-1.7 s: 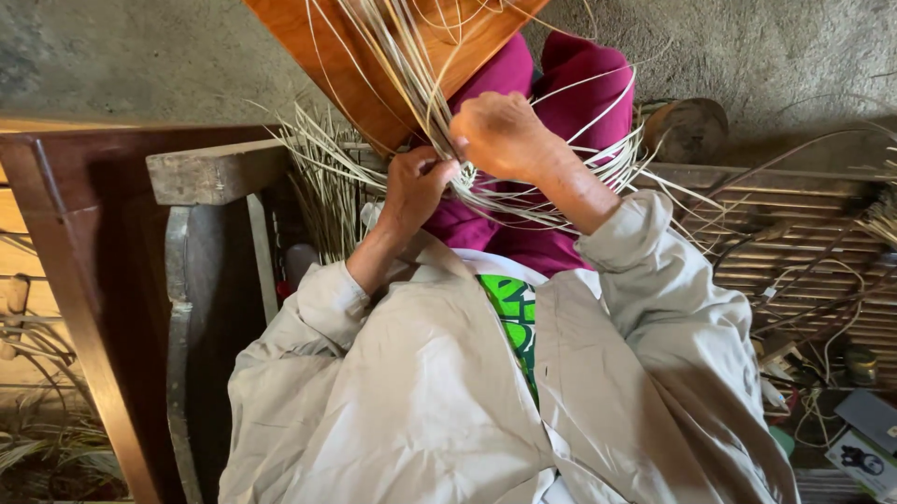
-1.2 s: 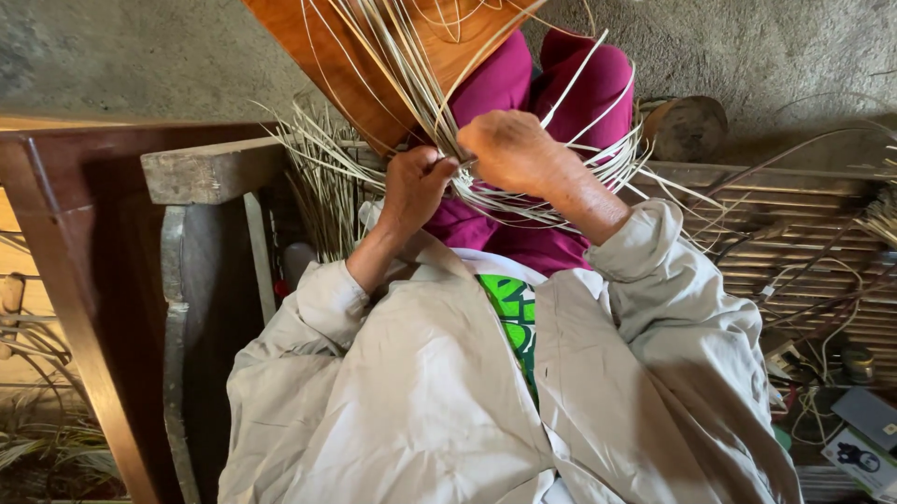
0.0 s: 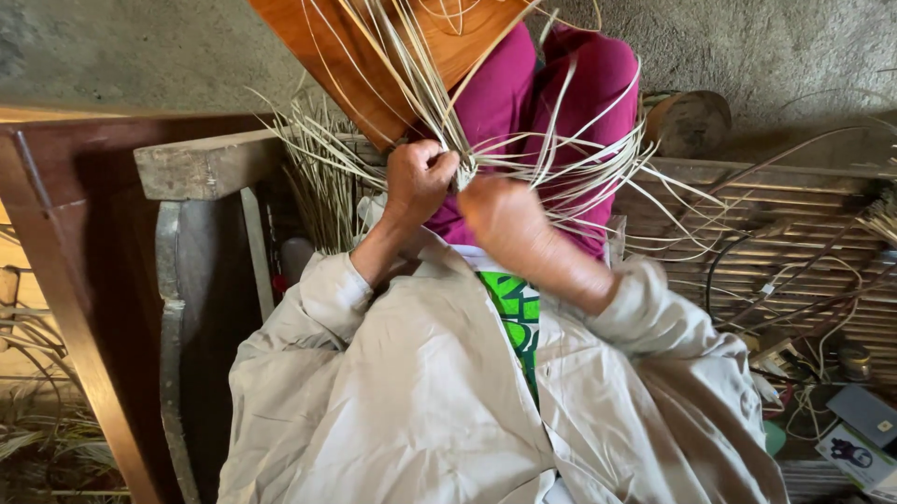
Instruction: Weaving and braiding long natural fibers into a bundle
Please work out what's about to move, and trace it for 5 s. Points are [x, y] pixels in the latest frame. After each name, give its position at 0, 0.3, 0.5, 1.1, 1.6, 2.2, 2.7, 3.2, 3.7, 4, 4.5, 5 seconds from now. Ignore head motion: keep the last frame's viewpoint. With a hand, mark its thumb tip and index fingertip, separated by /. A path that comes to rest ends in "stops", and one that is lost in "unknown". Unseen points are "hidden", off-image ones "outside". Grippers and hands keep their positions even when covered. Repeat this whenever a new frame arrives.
partly braided bundle of pale fibers: [464, 161] [466, 167] [473, 157] [457, 123] [467, 124] [460, 124] [454, 120] [463, 127] [469, 131] stops
left hand: [458, 158]/[443, 177] [466, 166]/[440, 185] [477, 165]/[452, 171] [473, 147]/[462, 135] [472, 147]/[465, 126] [474, 145]/[463, 130] [473, 140]/[465, 133] [408, 169]/[420, 168] [461, 143]/[455, 154] [447, 167]/[450, 160] [449, 145]/[445, 152] [465, 147]/[461, 135]
right hand: [473, 204]/[474, 212] [465, 213]/[463, 214] [473, 193]/[469, 191] [467, 140]/[455, 123] [489, 110]/[503, 77] [467, 109]/[478, 116] [457, 120]/[457, 118] [414, 156]/[417, 145] [384, 191]/[390, 185] [408, 192]/[396, 174] [436, 190]/[433, 175] [370, 229]/[335, 200]

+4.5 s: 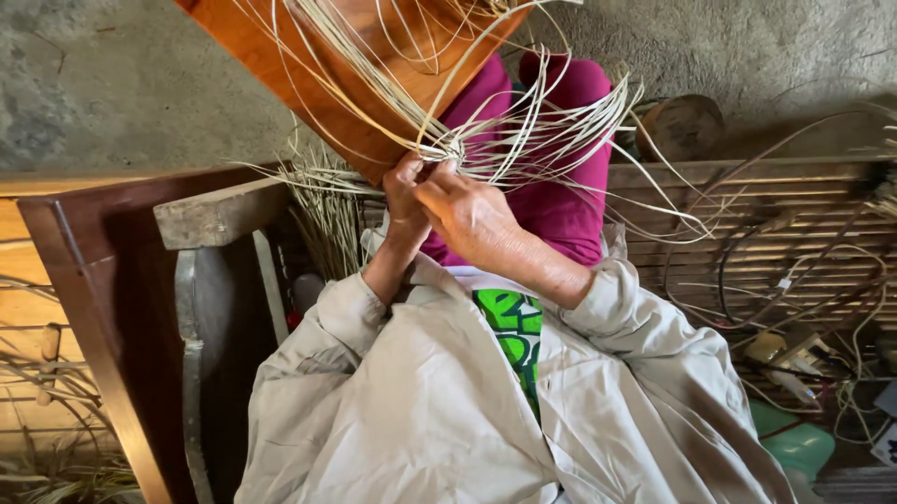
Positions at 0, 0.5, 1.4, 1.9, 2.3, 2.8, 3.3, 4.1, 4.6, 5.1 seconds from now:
left hand: [440, 166]/[437, 173] [452, 167]/[448, 156] [410, 220]/[408, 210] [447, 176]/[447, 168] [441, 177]/[442, 169] [428, 207]/[422, 197] [441, 174]/[429, 172] [436, 177]/[438, 174] [453, 174]/[444, 170] [449, 175]/[452, 169]
right hand: [427, 209]/[423, 195] [362, 250]/[327, 225] [388, 190]/[383, 189] [393, 183]/[382, 183] [438, 173]/[416, 172] [447, 183]/[455, 181] [450, 181]/[456, 183] [456, 181]/[454, 169] [455, 182]/[451, 166] [452, 192]/[458, 188]

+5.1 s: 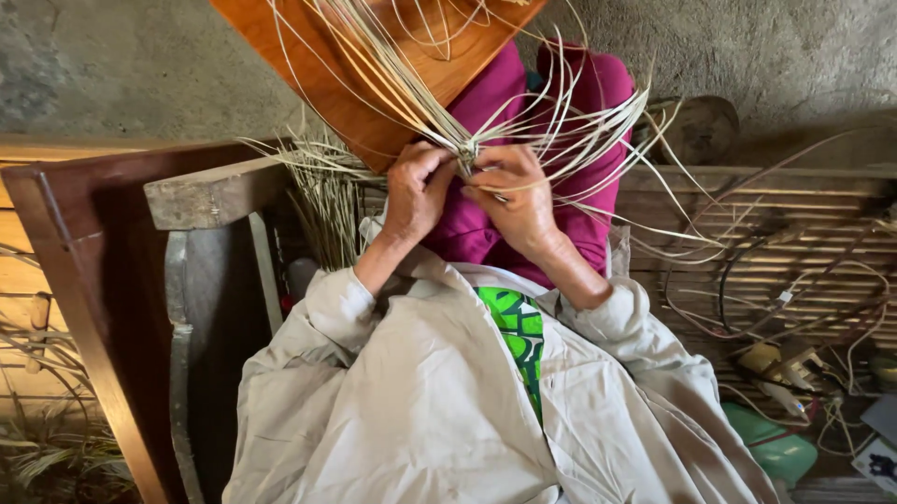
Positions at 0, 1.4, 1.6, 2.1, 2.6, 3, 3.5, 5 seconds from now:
left hand: [459, 164]/[463, 158] [465, 174]/[460, 165] [459, 165]/[453, 161] [456, 162]/[454, 161] [461, 170]/[454, 167] [469, 170]/[458, 160] [466, 165]/[460, 158] [467, 165]/[444, 166]
right hand: [462, 182]/[469, 179] [476, 178]/[458, 164] [473, 172]/[465, 148] [457, 178]/[456, 167] [478, 182]/[483, 174] [473, 185]/[474, 182] [547, 121]/[565, 71] [467, 191]/[461, 180]

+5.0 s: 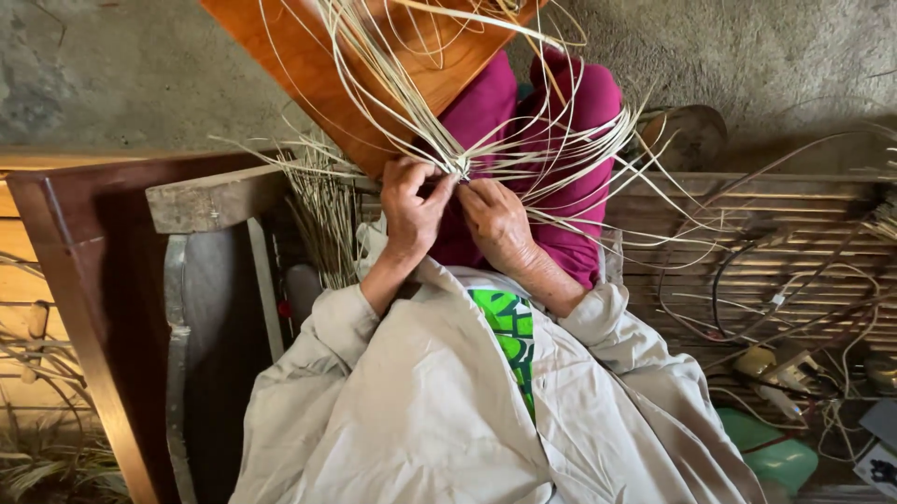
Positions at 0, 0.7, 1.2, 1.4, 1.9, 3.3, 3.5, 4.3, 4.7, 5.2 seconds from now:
left hand: [462, 174]/[440, 174] [455, 166]/[438, 166] [453, 163]/[438, 167] [455, 162]/[444, 167] [449, 162]/[437, 162] [450, 156]/[432, 153] [449, 164]/[437, 159] [444, 163]/[440, 155] stops
right hand: [463, 199]/[457, 188] [467, 193]/[461, 171] [466, 193]/[455, 171] stops

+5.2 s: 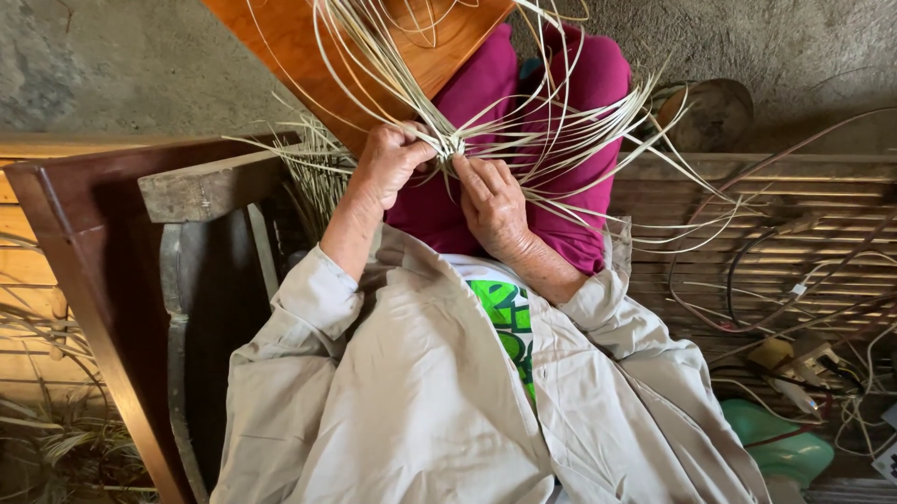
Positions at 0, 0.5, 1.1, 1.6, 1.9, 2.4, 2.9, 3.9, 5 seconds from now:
right hand: [466, 182]/[451, 156] [467, 183]/[453, 157] [466, 183]/[453, 158] [462, 182]/[446, 159] [459, 183]/[446, 158] [473, 154]/[456, 138] [464, 127]/[445, 131] [419, 160]/[426, 138] [455, 142]/[457, 139]

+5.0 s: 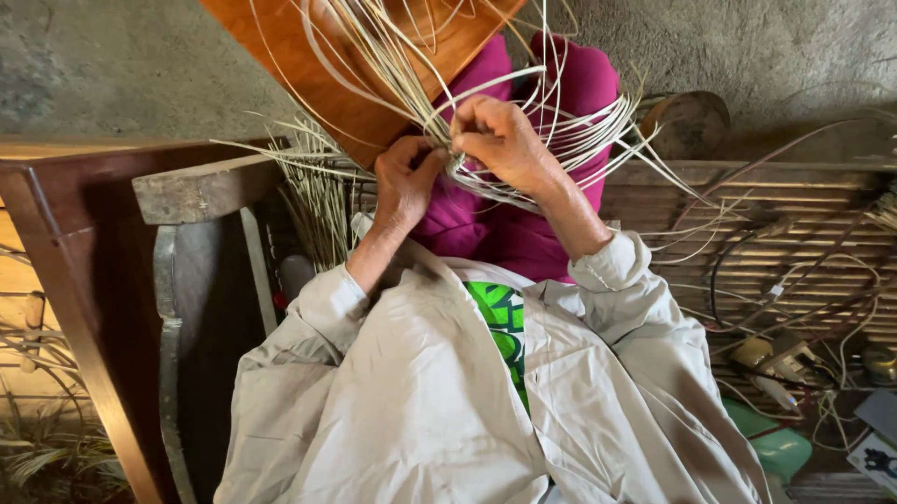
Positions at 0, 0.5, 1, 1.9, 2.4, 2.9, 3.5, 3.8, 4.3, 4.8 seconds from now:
partly braided bundle of pale fibers: [448, 144] [442, 139] [460, 156] [464, 157] [461, 159] [460, 161] [453, 150] [457, 160] [469, 160] [472, 152]
left hand: [447, 154]/[444, 153] [447, 152]/[435, 171] [456, 138]/[443, 164] [452, 167]/[442, 165] [452, 174]/[444, 174] [452, 164]/[440, 171] [455, 171]/[454, 165] [453, 171]/[454, 166] [459, 176]/[455, 173] [463, 170]/[460, 162]
right hand: [454, 144]/[455, 141] [432, 152]/[434, 155] [328, 292]/[298, 266] [463, 184]/[459, 176] [462, 184]/[458, 182] [461, 191]/[458, 179] [445, 158]/[445, 148] [453, 193]/[457, 188] [469, 195]/[468, 187] [468, 185]/[468, 179]

